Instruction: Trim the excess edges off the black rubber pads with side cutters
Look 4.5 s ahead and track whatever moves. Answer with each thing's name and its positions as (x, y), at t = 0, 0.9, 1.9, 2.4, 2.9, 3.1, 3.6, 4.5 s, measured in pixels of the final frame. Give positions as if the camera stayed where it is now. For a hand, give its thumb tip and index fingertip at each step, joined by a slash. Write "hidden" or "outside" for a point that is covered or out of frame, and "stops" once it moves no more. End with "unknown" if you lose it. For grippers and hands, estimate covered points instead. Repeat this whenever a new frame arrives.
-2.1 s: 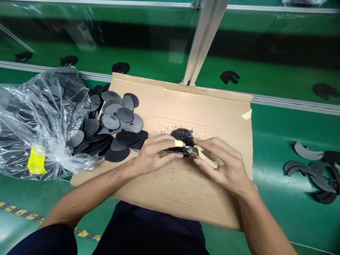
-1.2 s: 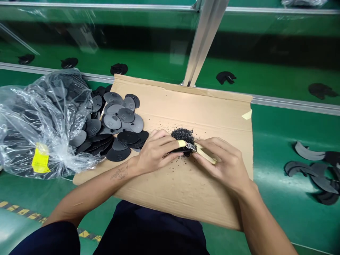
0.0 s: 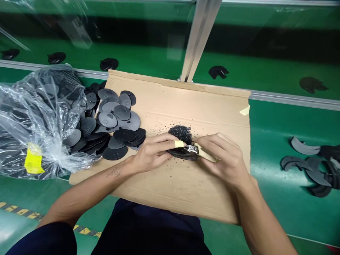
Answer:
yellow-handled side cutters: (198, 150) (197, 151) (198, 143) (207, 156) (214, 129) (214, 132) (210, 133) (215, 130)
black rubber pad: (183, 153) (182, 153) (184, 149) (180, 153) (166, 75) (161, 68) (146, 68) (146, 68)
black rubber pad: (218, 72) (218, 72) (218, 72) (218, 72) (218, 72) (218, 72) (220, 70) (208, 142)
left hand: (173, 148)/(186, 144) (177, 151)/(186, 146) (182, 151)/(185, 141) (173, 137)/(182, 153) (164, 67)/(166, 69) (166, 61)/(163, 61) (216, 86)/(211, 90) (150, 115)/(152, 116)
right hand: (197, 149)/(193, 142) (198, 148)/(193, 143) (200, 143)/(195, 139) (195, 153)/(196, 152) (215, 130)/(215, 126) (218, 132)/(215, 128) (214, 134)/(213, 129) (209, 136)/(204, 135)

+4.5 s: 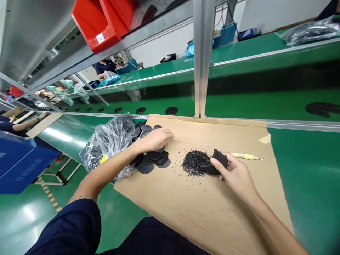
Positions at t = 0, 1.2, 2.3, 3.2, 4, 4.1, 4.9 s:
black rubber pad: (214, 163) (207, 168) (202, 169) (195, 174) (195, 179) stops
dark oval disc: hidden (199, 161) (198, 171) (194, 173) (192, 178) stops
left hand: (170, 143)/(172, 144) (194, 164)/(201, 156) (191, 165)/(195, 156) (194, 173)/(198, 164) (193, 176)/(195, 170) (193, 177)/(194, 169) (195, 180)/(195, 173)
right hand: (210, 156)/(212, 158) (204, 166)/(207, 165) (197, 166)/(203, 171) (198, 174)/(193, 172) (198, 177)/(189, 169) (198, 177)/(189, 170) (198, 179)/(190, 174)

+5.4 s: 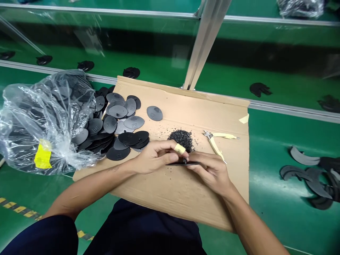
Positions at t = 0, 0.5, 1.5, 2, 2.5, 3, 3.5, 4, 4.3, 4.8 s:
yellow-handled side cutters: (212, 137) (212, 137) (212, 137) (196, 152) (199, 151) (200, 150) (198, 153) (203, 164) (198, 154) (196, 155)
black rubber pad: (180, 157) (167, 169) (175, 146) (177, 147) (177, 147) (178, 147) (180, 149) (184, 150) (183, 153) (184, 154)
dark oval disc: (182, 164) (178, 179) hidden hidden hidden hidden hidden hidden hidden hidden
left hand: (179, 154)/(186, 156) (184, 173)/(182, 172) (177, 148)/(182, 146) (180, 153)/(184, 148) (179, 153)/(185, 146) (175, 146)/(185, 142) (175, 150)/(186, 144) (169, 147)/(184, 146) (172, 150)/(184, 148) (176, 153)/(184, 150)
right hand: (186, 163)/(181, 162) (186, 172)/(183, 170) (213, 143)/(209, 133) (192, 158)/(192, 144) (195, 155)/(193, 144) (195, 154)/(195, 141) (192, 154)/(193, 144) (194, 160)/(193, 153) (196, 151)/(194, 145) (197, 149)/(195, 145)

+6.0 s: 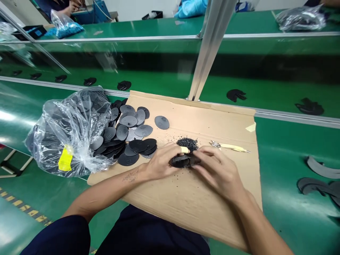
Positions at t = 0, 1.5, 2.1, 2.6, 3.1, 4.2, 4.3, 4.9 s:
black rubber pad: (183, 161) (168, 89) (157, 89) stops
black rubber pad: (236, 95) (236, 95) (236, 95) (236, 95) (236, 97) (187, 164) stops
dark oval disc: (161, 123) (161, 123) (163, 122) (211, 148) (216, 143) (195, 158) (194, 159) (193, 163)
left hand: (185, 159)/(189, 154) (165, 88)/(165, 88) (164, 117)/(165, 114) (217, 154)/(209, 152) (234, 99)/(241, 98) (192, 165)/(195, 163) (189, 165)/(194, 163) (194, 171)/(193, 148)
right hand: (197, 161)/(193, 153) (216, 158)/(207, 155) (212, 155)/(205, 152) (232, 148)/(210, 138) (235, 146)/(223, 141) (195, 166)/(195, 153) (194, 166)/(193, 154) (194, 167)/(194, 157)

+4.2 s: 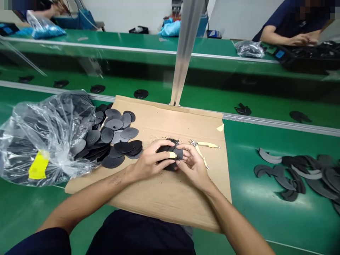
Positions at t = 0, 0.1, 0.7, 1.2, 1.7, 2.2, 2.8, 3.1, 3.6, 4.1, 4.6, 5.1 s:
black rubber pad: (168, 157) (167, 157) (169, 161) (172, 155) (170, 156) (169, 155) (169, 156) (163, 153) (175, 146) (174, 155) (173, 156) (171, 156)
dark oval disc: (176, 154) (173, 154) (171, 155) (170, 151) (168, 150) (167, 149) (167, 151) (169, 149) (167, 149) (168, 151) stops
left hand: (173, 159)/(175, 157) (170, 159)/(174, 156) (174, 163)/(173, 144) (170, 152)/(168, 150) (168, 155)/(169, 153) (170, 156)/(167, 153) (171, 159)/(169, 153) (170, 158)/(167, 142) (169, 149)/(168, 139) (168, 155)/(171, 140) (168, 153)/(171, 141) (168, 153)/(171, 149)
right hand: (174, 158)/(175, 148) (173, 158)/(173, 150) (174, 160)/(174, 152) (168, 158)/(172, 158) (171, 155)/(174, 161) (171, 156)/(175, 159) (172, 154)/(172, 158) (179, 155)/(173, 149) (180, 155)/(170, 149) (176, 150)/(174, 152) (173, 153)/(174, 154) (171, 155)/(176, 157)

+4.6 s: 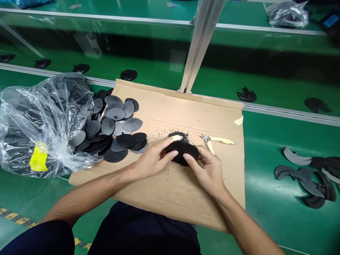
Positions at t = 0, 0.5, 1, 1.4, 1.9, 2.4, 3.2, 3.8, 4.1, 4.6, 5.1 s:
yellow-handled side cutters: (210, 140) (210, 140) (210, 140) (210, 140) (210, 140) (210, 140) (210, 140) (210, 140) (210, 140) (209, 140) (190, 152)
black rubber pad: (182, 152) (180, 153) (179, 153) (174, 154) (176, 159) (176, 157) (178, 159) (175, 156) (174, 158) (169, 153) (170, 151)
dark oval disc: (182, 152) (180, 153) (179, 156) (179, 159) (177, 162) (178, 160) (179, 162) (175, 162) (173, 166) hidden hidden
left hand: (177, 151)/(181, 137) (178, 152)/(181, 146) (178, 150)/(178, 152) (181, 161)/(182, 149) (181, 164)/(183, 155) (180, 163)/(187, 154) (182, 165)/(188, 155) (171, 156)/(183, 154) (177, 160)/(181, 160) (169, 148)/(176, 149) (175, 152)/(173, 149)
right hand: (184, 152)/(184, 152) (182, 155)/(186, 156) (186, 151)/(191, 161) (182, 158)/(180, 161) (183, 161)/(174, 157) (182, 162)/(174, 156) (183, 162)/(175, 157) (186, 160)/(183, 159) (184, 160)/(183, 161) (205, 146)/(214, 136) (190, 158)/(190, 145)

